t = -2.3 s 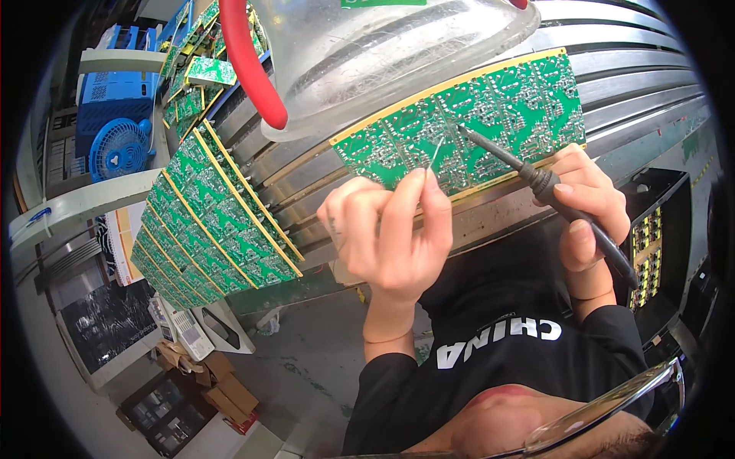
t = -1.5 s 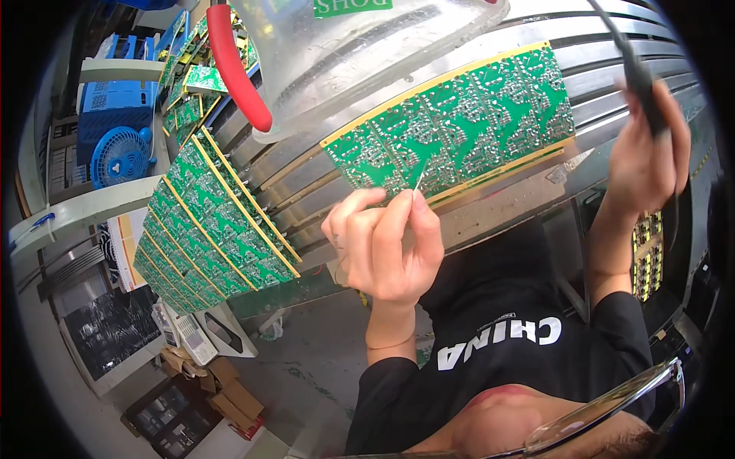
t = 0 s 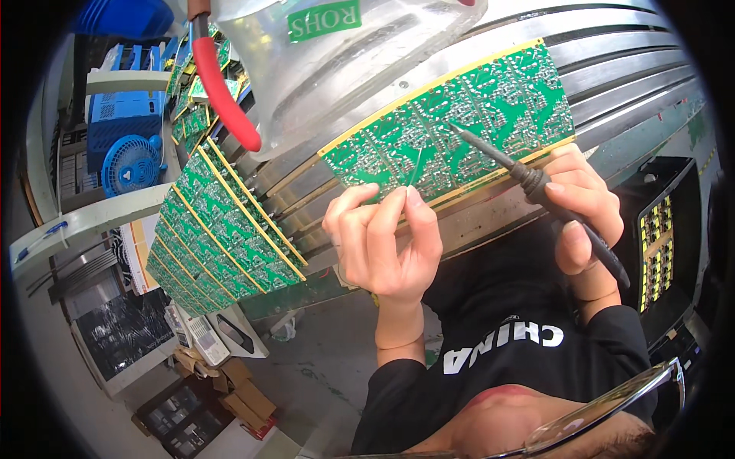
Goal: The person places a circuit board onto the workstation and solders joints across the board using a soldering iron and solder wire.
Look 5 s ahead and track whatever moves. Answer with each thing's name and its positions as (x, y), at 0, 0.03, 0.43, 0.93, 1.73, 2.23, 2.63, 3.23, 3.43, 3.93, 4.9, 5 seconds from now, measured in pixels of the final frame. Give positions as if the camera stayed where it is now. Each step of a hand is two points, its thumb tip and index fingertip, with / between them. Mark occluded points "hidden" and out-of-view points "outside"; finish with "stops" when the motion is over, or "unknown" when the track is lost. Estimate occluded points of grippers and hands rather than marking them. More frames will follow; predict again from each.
black soldering iron: (533, 184) (535, 182) (511, 196) (516, 196) (498, 226) (508, 232) (495, 230) (497, 225) (496, 224) (498, 226) (514, 220) (514, 220)
thin solder wire: (415, 172) (411, 175) (393, 183) (392, 183) (407, 206) (403, 212) (410, 208) (415, 201) (407, 199) (402, 202) (406, 216) (402, 220)
left hand: (406, 187)/(402, 185) (401, 189)/(397, 188) (389, 195)/(382, 194) (386, 193)/(379, 194) (402, 222)/(395, 223) (400, 223)/(392, 226) (403, 221)/(396, 225) (408, 214)/(402, 213) (404, 213)/(394, 214) (398, 210)/(388, 214) (405, 218)/(399, 221) (399, 222)/(392, 227)
right hand: (558, 231)/(541, 185) (560, 231)/(544, 184) (533, 239)/(521, 196) (536, 239)/(522, 197) (513, 258)/(504, 224) (527, 266)/(517, 231) (512, 261)/(502, 230) (516, 256)/(506, 224) (515, 255)/(505, 225) (520, 258)/(511, 225) (527, 249)/(512, 237) (529, 248)/(511, 239)

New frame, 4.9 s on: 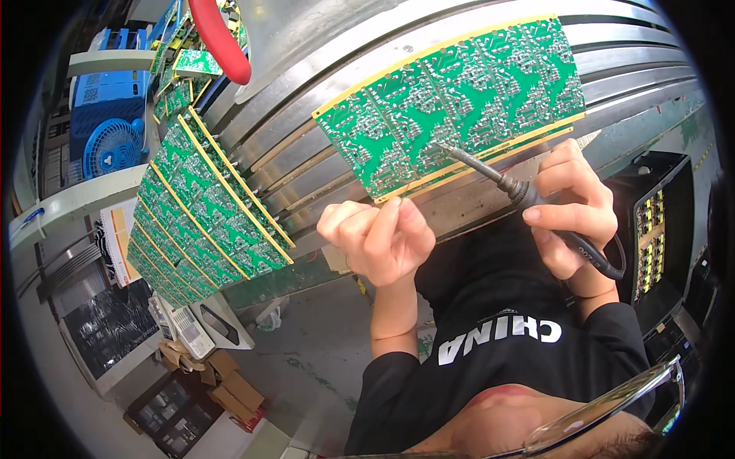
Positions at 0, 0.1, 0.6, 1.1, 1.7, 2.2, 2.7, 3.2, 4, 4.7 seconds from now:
black soldering iron: (524, 196) (524, 196) (529, 195) (538, 191) (549, 185) (543, 174) (545, 173) (574, 169) (501, 188) (495, 197)
thin solder wire: (407, 190) (403, 194) (407, 189) (411, 184) (440, 170) (444, 165) (448, 158) (387, 206) (405, 180) (407, 172)
left hand: (404, 193)/(399, 195) (398, 197)/(392, 201) (389, 196)/(383, 196) (397, 195)/(395, 197) (427, 189)/(426, 190) (434, 186)/(431, 183) (435, 180)/(435, 174) (390, 215)/(377, 216) (398, 194)/(390, 195) (401, 187)/(396, 190)

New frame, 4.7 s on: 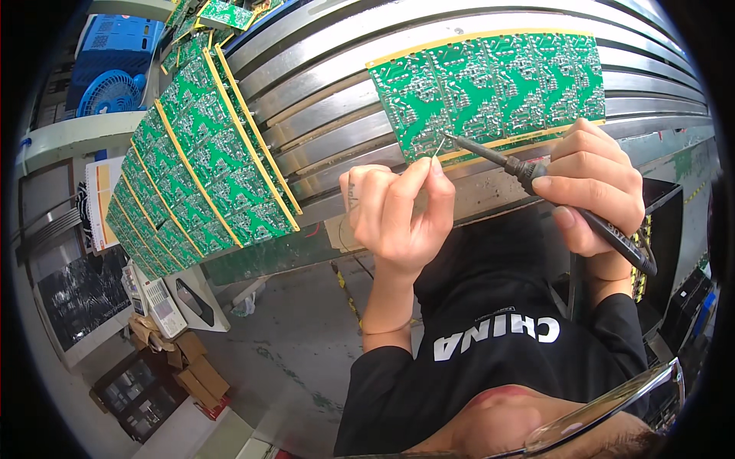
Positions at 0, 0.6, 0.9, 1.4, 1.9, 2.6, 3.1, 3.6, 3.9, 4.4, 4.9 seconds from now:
black soldering iron: (531, 177) (544, 190) (530, 195) (522, 193) (523, 193) (501, 185) (497, 192) (521, 191) (515, 187) (518, 196) (597, 162)
thin solder wire: (439, 147) (434, 161) (432, 165) (432, 163) (410, 172) (407, 163) (407, 163) (429, 153) (428, 147) (400, 166) (438, 168)
left hand: (429, 162)/(427, 161) (419, 174)/(415, 171) (419, 181)/(417, 180) (421, 178)/(419, 174) (409, 177)/(402, 176) (394, 179)/(392, 177) (398, 179)/(394, 178) (423, 168)/(414, 160) (413, 161)/(413, 156) (393, 175)/(382, 171) (437, 176)/(426, 173)
right hand: (548, 211)/(536, 184) (553, 226)/(544, 194) (545, 231)/(537, 201) (539, 227)/(529, 197) (538, 227)/(528, 198) (519, 212)/(508, 185) (513, 221)/(501, 196) (528, 218)/(524, 202) (522, 214)/(512, 199) (527, 223)/(517, 211) (601, 212)/(609, 165)

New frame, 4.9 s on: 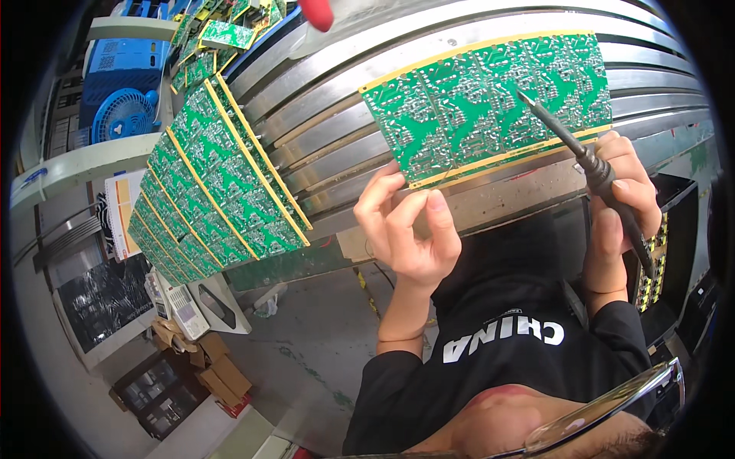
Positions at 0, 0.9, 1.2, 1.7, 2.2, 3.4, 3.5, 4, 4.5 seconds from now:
black soldering iron: (598, 174) (551, 161) (538, 163) (536, 164) (558, 166) (548, 167) (547, 168) (558, 168) (545, 163)
thin solder wire: (439, 182) (437, 116) (439, 120) (426, 120) (427, 129) (451, 124) (441, 129) (428, 123) (397, 130)
green circuit board panel: (490, 103) (523, 92) stops
left hand: (438, 190)/(427, 189) (421, 138)/(417, 134) (421, 141)/(419, 134) (419, 132)/(411, 128) (419, 143)/(415, 140) (435, 142)/(434, 137) (430, 140)/(429, 137) (424, 136)/(416, 128) (400, 142)/(393, 136)
right hand: (602, 227)/(610, 179) (563, 201)/(561, 159) (542, 202)/(545, 163) (534, 207)/(541, 167) (568, 211)/(566, 168) (556, 201)/(555, 172) (554, 201)/(553, 173) (565, 208)/(566, 173) (556, 202)/(554, 162)

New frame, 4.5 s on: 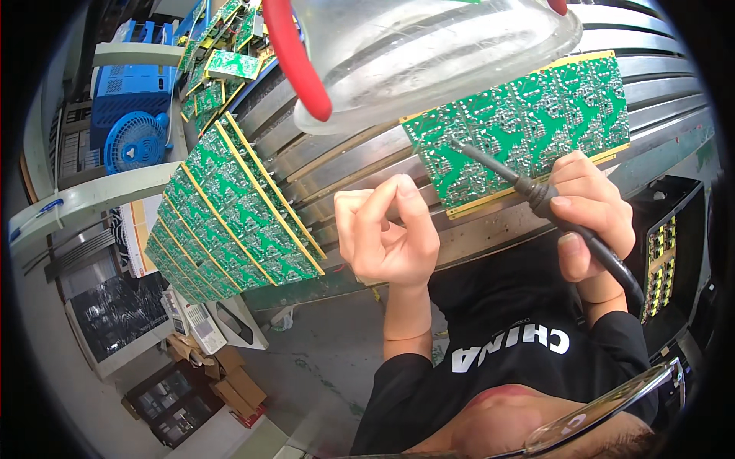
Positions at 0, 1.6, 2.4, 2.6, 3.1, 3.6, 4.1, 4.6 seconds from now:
black soldering iron: (543, 199) (598, 59) (617, 106) (610, 100) (605, 96) (607, 95) (603, 99) (596, 100)
thin solder wire: (403, 168) (386, 155) (405, 163) (403, 164) (399, 154) (402, 147) hidden hidden
green circuit board panel: (523, 126) (514, 130) (511, 172) (506, 170) stops
left hand: (407, 178)/(399, 175) (384, 178)/(377, 173) (404, 182)/(394, 177) (402, 180)/(394, 175) (397, 175)/(391, 170) (393, 173)/(391, 171) (399, 172)/(389, 174) (389, 170)/(376, 179)
right hand: (553, 235)/(552, 199) (593, 157)/(611, 109) (583, 203)/(619, 159) (578, 201)/(614, 152) (577, 205)/(608, 148) (575, 204)/(611, 149) (576, 206)/(606, 151) (579, 212)/(605, 157)

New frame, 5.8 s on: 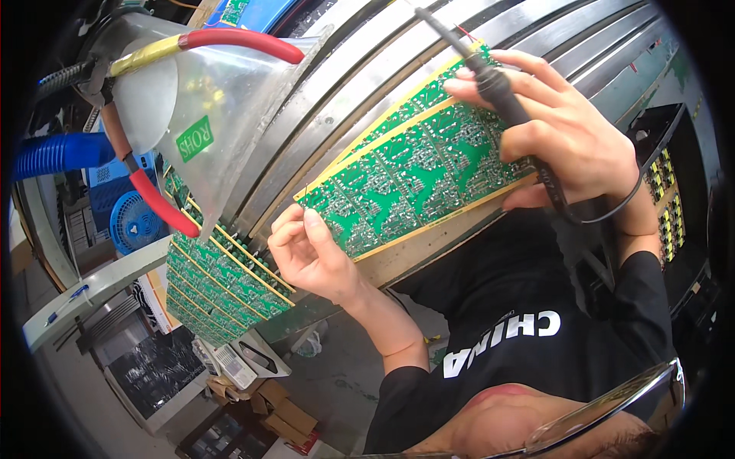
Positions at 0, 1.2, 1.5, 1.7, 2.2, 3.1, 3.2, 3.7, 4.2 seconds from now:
black soldering iron: (497, 90) hidden outside outside (448, 199) (448, 200) (459, 194) (472, 219) (463, 222)
thin solder wire: hidden (300, 195) (312, 195) (321, 195) (352, 214) (365, 211) (367, 213) (386, 231) (391, 227)
green circuit board panel: (416, 176) outside hidden hidden hidden hidden hidden hidden hidden
green circuit board panel: (411, 110) (411, 110) (411, 110) (411, 110) (425, 149) stops
left hand: (308, 213)/(301, 225) (302, 221)/(302, 216) (321, 209)/(317, 205) (325, 210)/(318, 210) (346, 237)/(340, 238) (361, 235)/(353, 236) (361, 236)/(351, 238) (378, 252)/(370, 253) (384, 250)/(377, 251)

